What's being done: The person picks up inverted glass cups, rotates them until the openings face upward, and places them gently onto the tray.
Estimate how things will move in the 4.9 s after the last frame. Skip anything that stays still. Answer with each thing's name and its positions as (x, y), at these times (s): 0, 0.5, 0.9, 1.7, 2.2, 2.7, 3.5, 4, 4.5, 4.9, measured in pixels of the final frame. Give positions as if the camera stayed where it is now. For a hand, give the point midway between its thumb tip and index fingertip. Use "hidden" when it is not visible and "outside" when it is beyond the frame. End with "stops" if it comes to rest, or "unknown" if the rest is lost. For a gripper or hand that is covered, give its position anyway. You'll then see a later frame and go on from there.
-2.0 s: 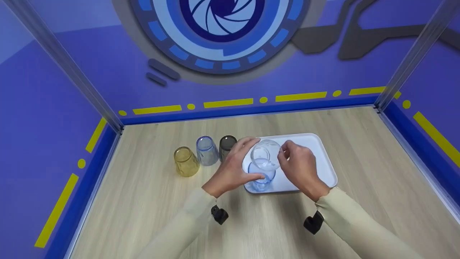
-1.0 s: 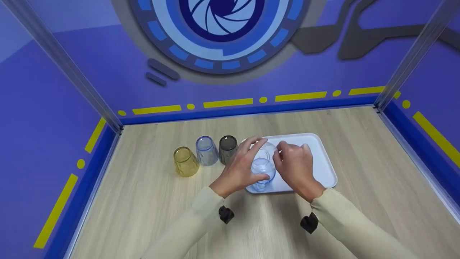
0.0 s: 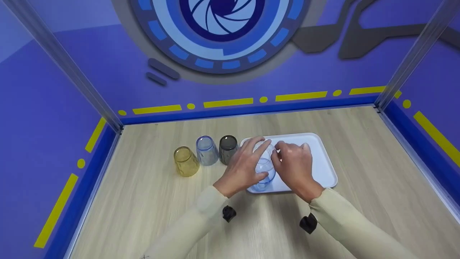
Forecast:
clear colorless glass cup: (263, 153) (262, 152) (262, 152) (261, 150) (260, 148) (260, 147) (261, 146) stops
left hand: (272, 160) (272, 159) (271, 156) (269, 152) (268, 151) (269, 149) (268, 147) stops
right hand: (278, 153) (278, 152) (283, 151) (288, 152) (290, 153) (294, 154) (300, 155) (305, 156) (308, 158) (311, 158)

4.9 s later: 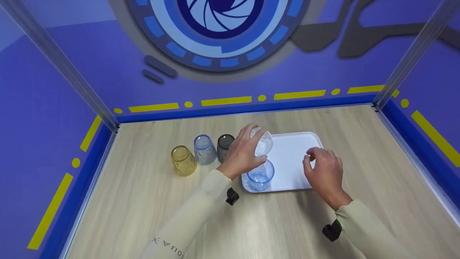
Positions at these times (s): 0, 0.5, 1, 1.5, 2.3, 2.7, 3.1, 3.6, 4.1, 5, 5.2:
right hand: (310, 158) (314, 160) (320, 162) (324, 163) (329, 167) (331, 168) (332, 169) (333, 172) (334, 175) (336, 179) (336, 179)

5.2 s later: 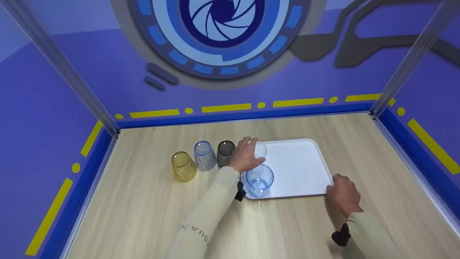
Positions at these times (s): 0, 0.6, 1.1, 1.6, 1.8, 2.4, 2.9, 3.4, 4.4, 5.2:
left hand: (263, 150) (254, 144) (237, 142) (226, 142) (223, 143) (218, 146) (215, 148) (214, 149) (210, 146) (207, 143)
right hand: (334, 186) (335, 188) (334, 187) (333, 187) (333, 186) (334, 187) (335, 187) (333, 187) (335, 172) (328, 167)

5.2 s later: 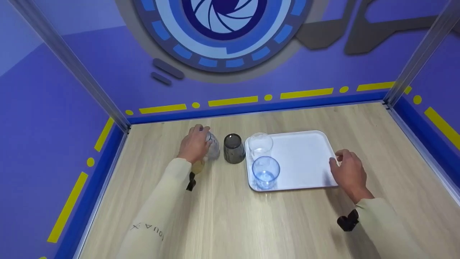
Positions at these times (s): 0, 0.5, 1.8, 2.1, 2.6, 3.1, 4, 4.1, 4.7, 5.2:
blue-tinted glass cup: (211, 145) (211, 145) (210, 144) (211, 143) (212, 142) (215, 142) (221, 143) (222, 143) (232, 145) (238, 145)
left hand: (213, 137) (211, 137) (209, 137) (209, 136) (210, 135) (212, 135) (218, 136) (219, 136) (227, 137) (232, 137)
right hand: (337, 159) (329, 155) (307, 150) (305, 150) (302, 149) (298, 149) (295, 150) (295, 150) (293, 151) (289, 151)

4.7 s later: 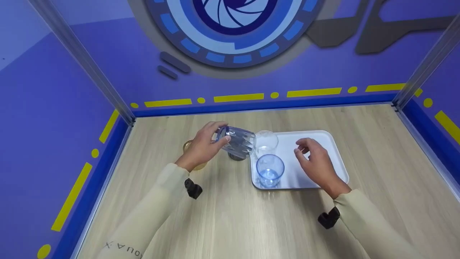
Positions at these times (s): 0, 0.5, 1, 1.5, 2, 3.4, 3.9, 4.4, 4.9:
blue-tinted glass cup: (237, 142) (244, 142) (249, 143) (253, 144) (258, 145) (264, 149) (267, 149) (269, 148) (272, 146)
left hand: (232, 133) (238, 134) (241, 135) (245, 135) (249, 137) (254, 139) (255, 140) (257, 140) (259, 137)
right hand: (299, 150) (295, 150) (292, 151) (289, 151) (285, 151) (281, 156) (279, 155) (283, 152) (286, 151)

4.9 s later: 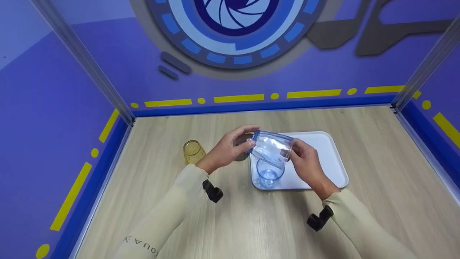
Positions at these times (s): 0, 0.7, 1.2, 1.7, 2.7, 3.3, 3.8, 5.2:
blue-tinted glass cup: (272, 147) (282, 140) (287, 137) (290, 136) (295, 135) (298, 135) (299, 135) (301, 138)
left hand: (259, 138) (256, 137) (251, 135) (249, 135) (247, 135) (244, 137) (244, 138) (246, 145)
right hand: (286, 151) (298, 147) (304, 143) (308, 141) (314, 139) (318, 139) (318, 140) (317, 145)

